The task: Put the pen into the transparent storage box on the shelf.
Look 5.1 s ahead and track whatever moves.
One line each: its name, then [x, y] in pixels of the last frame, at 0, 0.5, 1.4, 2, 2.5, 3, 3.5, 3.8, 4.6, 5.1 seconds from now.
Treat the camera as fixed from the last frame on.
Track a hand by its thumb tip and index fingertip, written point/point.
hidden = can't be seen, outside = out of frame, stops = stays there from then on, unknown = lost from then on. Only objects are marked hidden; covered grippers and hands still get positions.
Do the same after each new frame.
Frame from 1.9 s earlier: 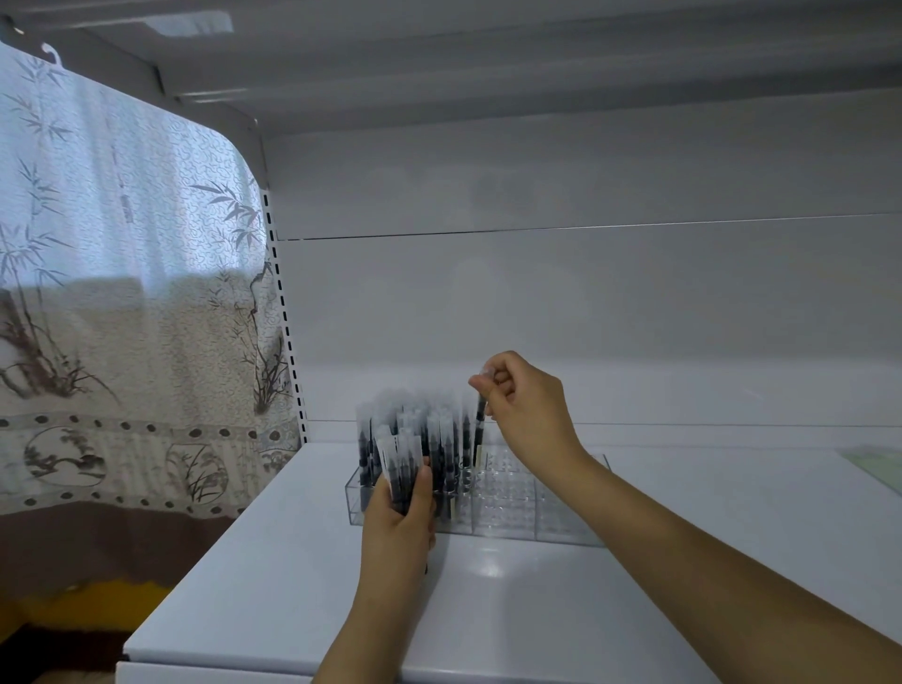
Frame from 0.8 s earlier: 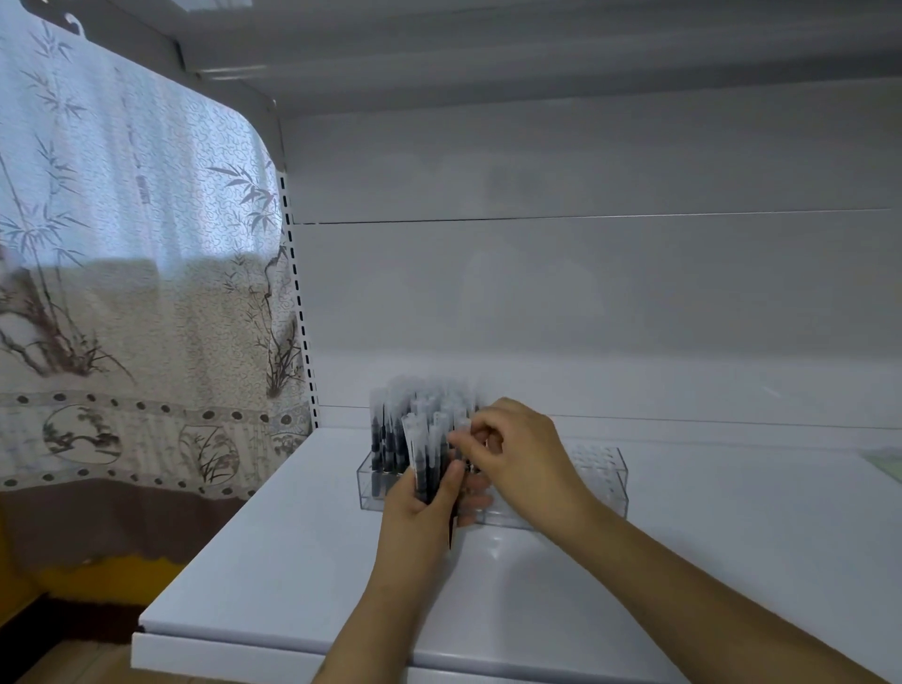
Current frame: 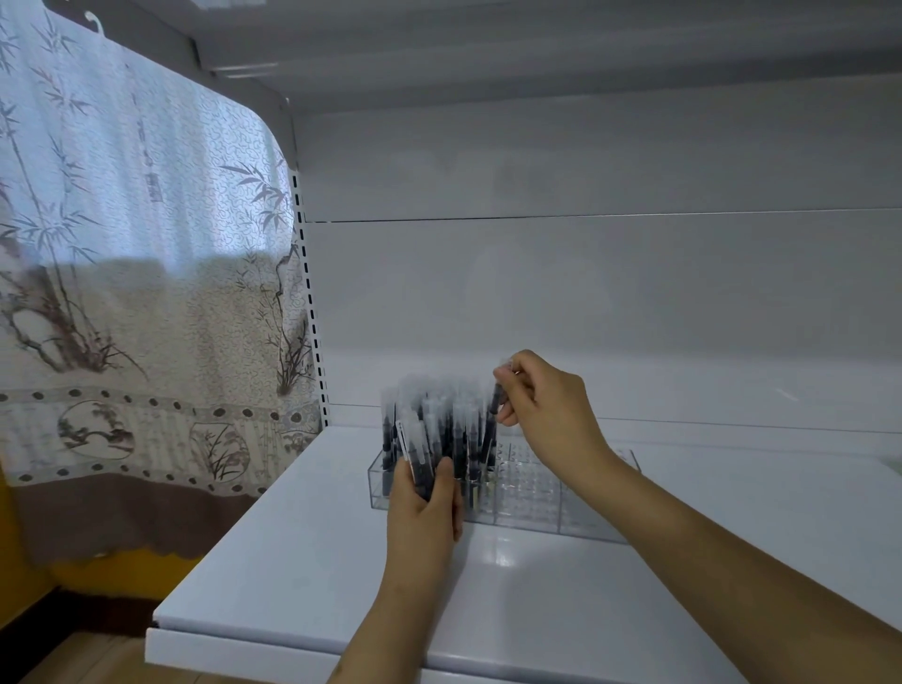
bunch of black pens: [421, 463] [433, 461] [425, 460] [442, 470] [452, 469] [447, 468] [444, 466] [450, 468] [443, 461] [454, 466]
black pen with clear cap: [492, 420] [488, 451] hidden hidden hidden hidden hidden hidden hidden hidden
black pen with clear cap: hidden [463, 446] [494, 435] hidden hidden hidden hidden hidden hidden hidden
black pen with clear cap: hidden hidden hidden [468, 456] [529, 395] [507, 404] [505, 425] hidden hidden hidden
black pen with clear cap: hidden hidden hidden hidden hidden hidden hidden [478, 467] [505, 421] hidden
left hand: [445, 459]/[448, 472] [458, 459]/[469, 463] [449, 465]/[443, 472] [469, 467]/[484, 472] [473, 465]/[492, 455] [466, 468]/[485, 465] [467, 464]/[484, 472] [477, 465]/[498, 475] [460, 460]/[488, 465] [476, 462]/[500, 490]
right hand: [502, 369]/[504, 384] [480, 414]/[498, 435] [492, 387]/[501, 402] [468, 425]/[490, 432] [536, 353]/[536, 370] [512, 362]/[512, 378] [509, 376]/[514, 404] [484, 417]/[489, 422] [504, 392]/[506, 401] [460, 426]/[465, 429]

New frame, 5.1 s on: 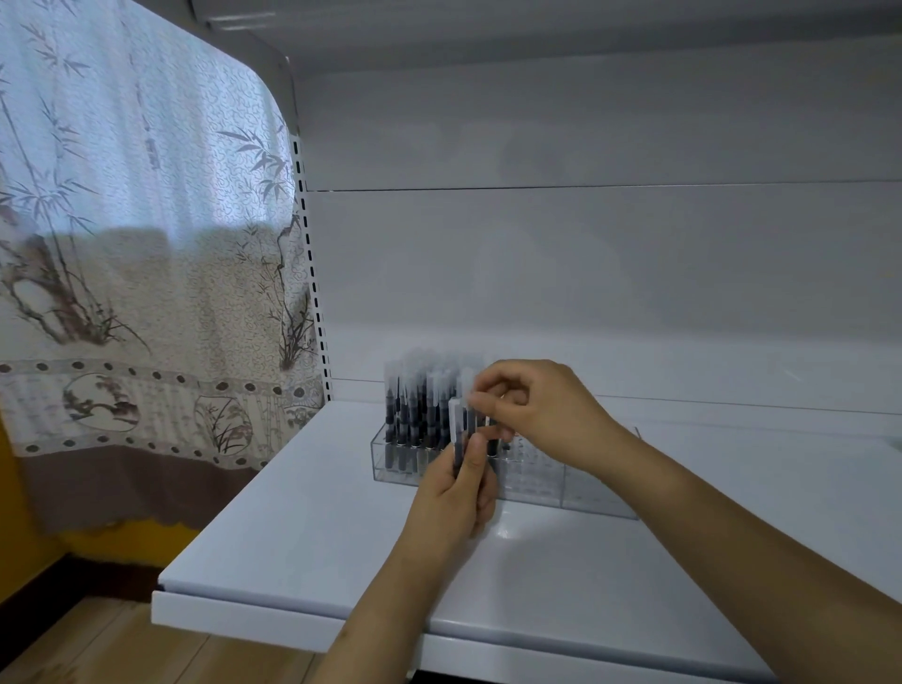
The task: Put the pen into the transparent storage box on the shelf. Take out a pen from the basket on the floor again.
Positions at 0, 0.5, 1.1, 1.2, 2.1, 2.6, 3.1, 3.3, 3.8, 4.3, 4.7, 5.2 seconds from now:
black pen with clear cap: [471, 426] [520, 386] [509, 404] [509, 404] hidden hidden hidden hidden hidden hidden hidden hidden
black pen with clear cap: hidden hidden hidden hidden [522, 387] [511, 415] [524, 421] [524, 421] hidden hidden hidden hidden
left hand: [481, 434]/[504, 463] [462, 425]/[490, 459] [465, 445]/[484, 447] [469, 436]/[491, 433] [383, 431]/[392, 425] [377, 428]/[402, 421] [386, 430]/[410, 424] [382, 429]/[405, 438] [190, 482]/[195, 454] outside outside outside
right hand: [464, 397]/[470, 401] [530, 348]/[531, 349] [516, 364]/[526, 374] [520, 359]/[529, 373] [527, 351]/[529, 357] [512, 391]/[514, 400] [546, 373]/[543, 402] [553, 348]/[540, 363] [189, 378]/[200, 352] outside outside outside

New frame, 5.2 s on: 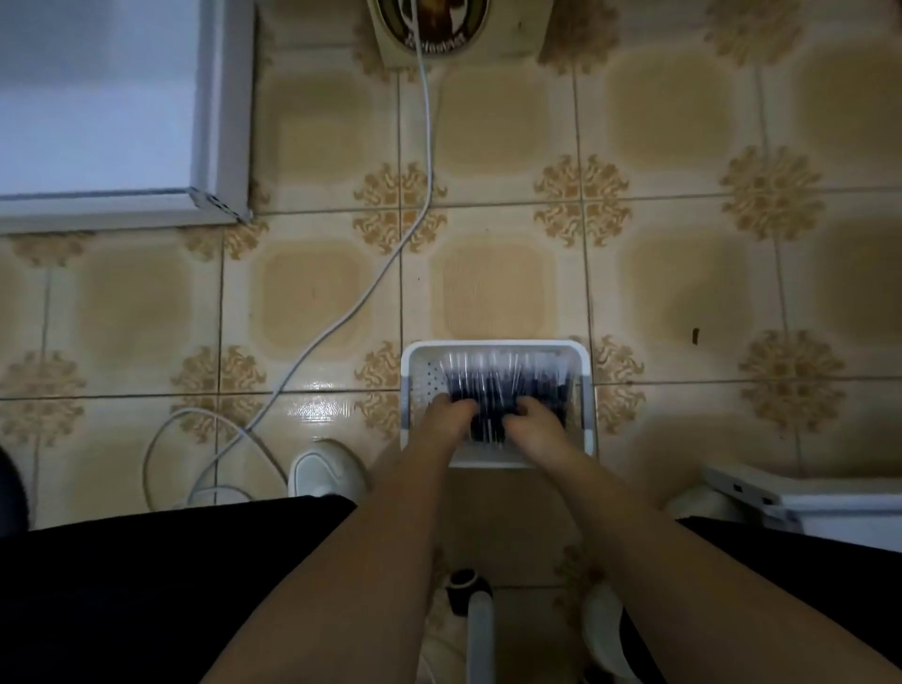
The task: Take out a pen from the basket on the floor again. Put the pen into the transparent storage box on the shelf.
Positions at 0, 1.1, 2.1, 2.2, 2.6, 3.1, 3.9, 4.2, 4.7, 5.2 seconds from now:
large bunch of black pens: [486, 402] [477, 398] outside hidden hidden hidden hidden hidden hidden hidden
left hand: [472, 410]/[465, 410] [498, 425]/[486, 405] outside unknown
right hand: [507, 416]/[513, 403] [500, 385]/[484, 418] unknown

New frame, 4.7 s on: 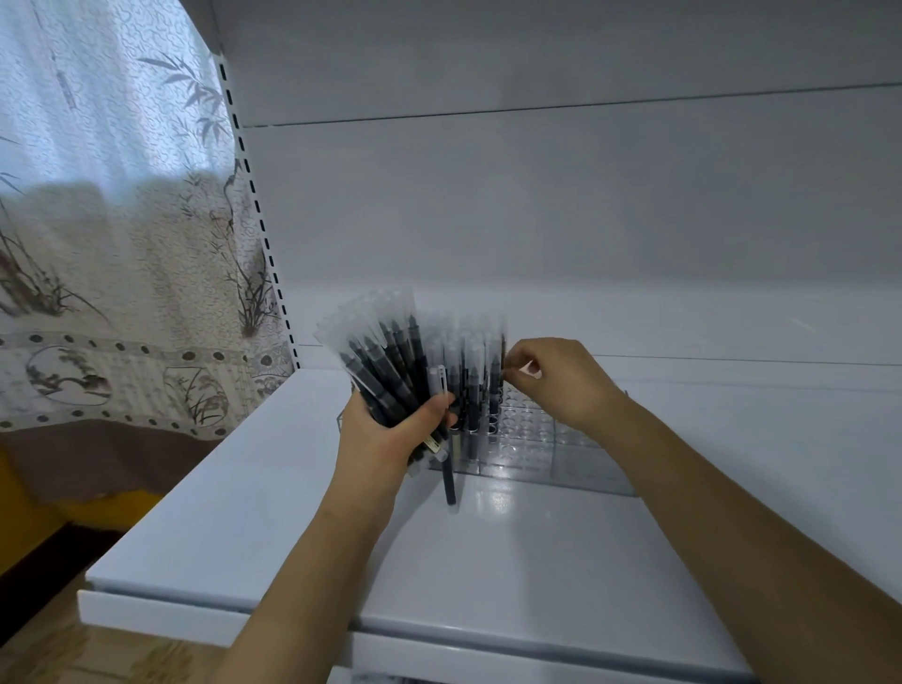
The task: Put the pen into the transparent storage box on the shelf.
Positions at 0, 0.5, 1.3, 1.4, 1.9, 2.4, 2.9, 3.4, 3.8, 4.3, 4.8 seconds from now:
large bunch of black pens: [388, 372] [414, 389] [412, 391] [414, 392] [413, 393] [416, 397] [422, 400] [417, 398] [415, 397] [419, 395] [388, 382]
black pen with clear cap: [444, 440] [458, 427] [496, 366] [495, 379] hidden hidden hidden hidden hidden hidden hidden
black pen with clear cap: hidden hidden hidden hidden [451, 380] [558, 302] [506, 344] [502, 365] [495, 381] hidden hidden
black pen with clear cap: hidden hidden hidden hidden hidden hidden hidden hidden hidden [468, 378] [504, 358]
left hand: [452, 399]/[434, 389] [458, 420]/[451, 391] [458, 421]/[446, 399] [459, 423]/[448, 401] [454, 429]/[453, 406] [457, 425]/[449, 425] [457, 432]/[451, 421] [460, 432]/[454, 422] [460, 431]/[455, 426] [464, 422]/[462, 405] [434, 403]/[430, 402]
right hand: [510, 362]/[511, 359] [456, 378]/[463, 383] [503, 325]/[499, 335] [502, 331]/[502, 347] [440, 368]/[461, 362] [559, 280]/[558, 293] [510, 323]/[518, 346] [507, 351]/[510, 366] [513, 352]/[516, 365] [460, 366]/[477, 377] [501, 335]/[510, 348]

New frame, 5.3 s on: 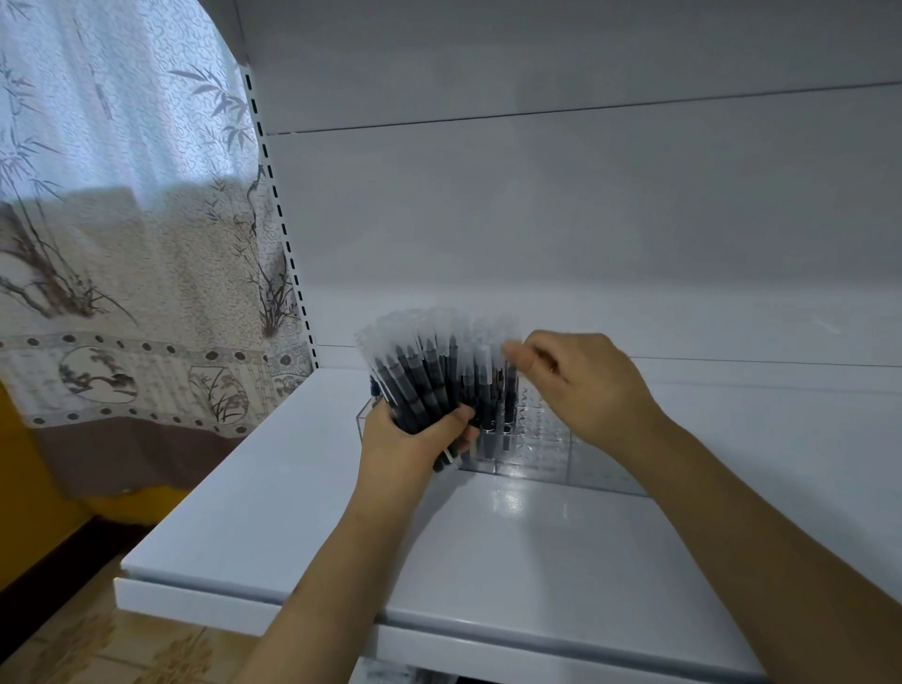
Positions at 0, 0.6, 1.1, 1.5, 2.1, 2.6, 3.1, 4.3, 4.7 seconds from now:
large bunch of black pens: [417, 386] [422, 390] [409, 387] [422, 393] [430, 395] stops
black pen with clear cap: hidden [535, 343] [507, 394] [505, 399] hidden hidden hidden hidden hidden
black pen with clear cap: hidden hidden hidden hidden [515, 349] [543, 342] [531, 365] hidden hidden
black pen with clear cap: hidden hidden hidden hidden hidden hidden hidden [544, 344] [527, 369]
left hand: [460, 410]/[461, 408] [466, 411]/[470, 403] [452, 407]/[452, 408] [471, 418]/[473, 415] [476, 420]/[481, 428] [466, 416]/[467, 436] [477, 420]/[476, 435] [476, 427]/[473, 422] [477, 426]/[474, 422]
right hand: [503, 346]/[532, 381] [531, 314]/[534, 338] [490, 373]/[519, 392] [486, 360]/[510, 374] [540, 310]/[538, 334] [546, 322]/[546, 333] [515, 326]/[529, 336] [548, 321]/[554, 327] [524, 345]/[541, 352]

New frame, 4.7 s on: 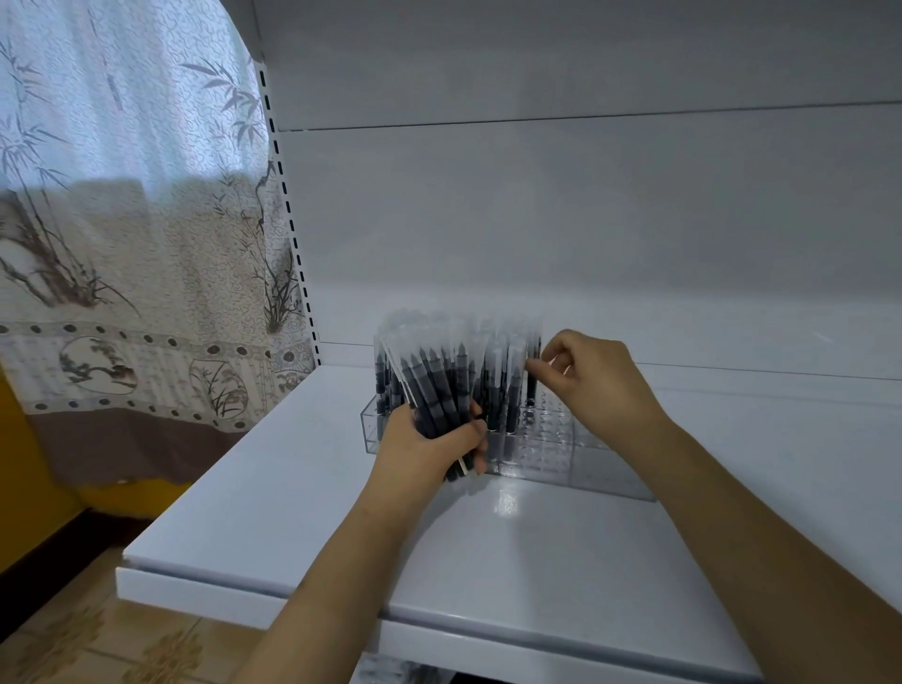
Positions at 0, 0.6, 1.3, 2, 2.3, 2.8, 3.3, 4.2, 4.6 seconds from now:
black pen with clear cap: hidden [498, 366] [537, 366] hidden hidden hidden hidden hidden hidden
black pen with clear cap: hidden hidden hidden [485, 389] [581, 319] [543, 359] [534, 381] hidden hidden
black pen with clear cap: hidden hidden hidden hidden [477, 422] [474, 420] [476, 419] [559, 360] [554, 361]
left hand: [482, 426]/[480, 421] [493, 431]/[497, 426] [476, 429]/[479, 422] [484, 433]/[486, 435] [479, 436]/[486, 433] [475, 439]/[485, 427] stops
right hand: [531, 347]/[547, 354] [527, 327]/[530, 328] [544, 334]/[548, 340] [484, 363]/[499, 377] [596, 284]/[594, 309] [543, 327]/[550, 340] [521, 330]/[544, 352] [585, 298]/[564, 286] [578, 298]/[559, 282]

